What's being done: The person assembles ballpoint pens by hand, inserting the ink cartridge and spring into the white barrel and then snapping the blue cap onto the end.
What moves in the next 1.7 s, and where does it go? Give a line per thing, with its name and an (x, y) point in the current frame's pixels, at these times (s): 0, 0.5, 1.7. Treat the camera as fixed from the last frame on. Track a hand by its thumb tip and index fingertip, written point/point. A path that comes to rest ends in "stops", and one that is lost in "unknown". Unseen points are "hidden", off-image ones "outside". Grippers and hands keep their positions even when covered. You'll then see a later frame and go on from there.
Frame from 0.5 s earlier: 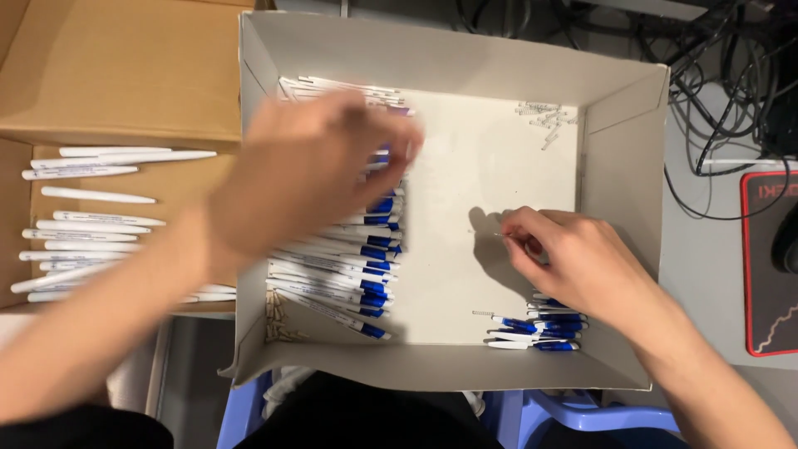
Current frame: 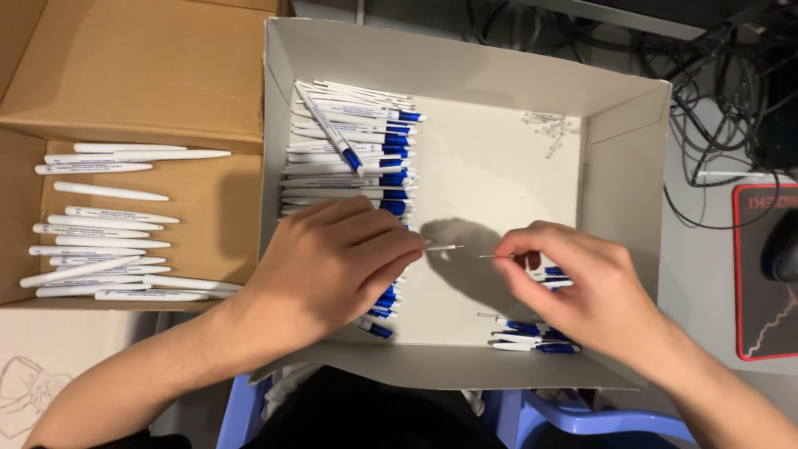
small metal spring: (490, 256) (473, 259) hidden
left hand: (415, 249)/(416, 252) (417, 257)/(414, 262) (424, 280)/(432, 279)
right hand: (500, 268)/(498, 257) (492, 270)/(489, 263) (457, 283)/(453, 273)

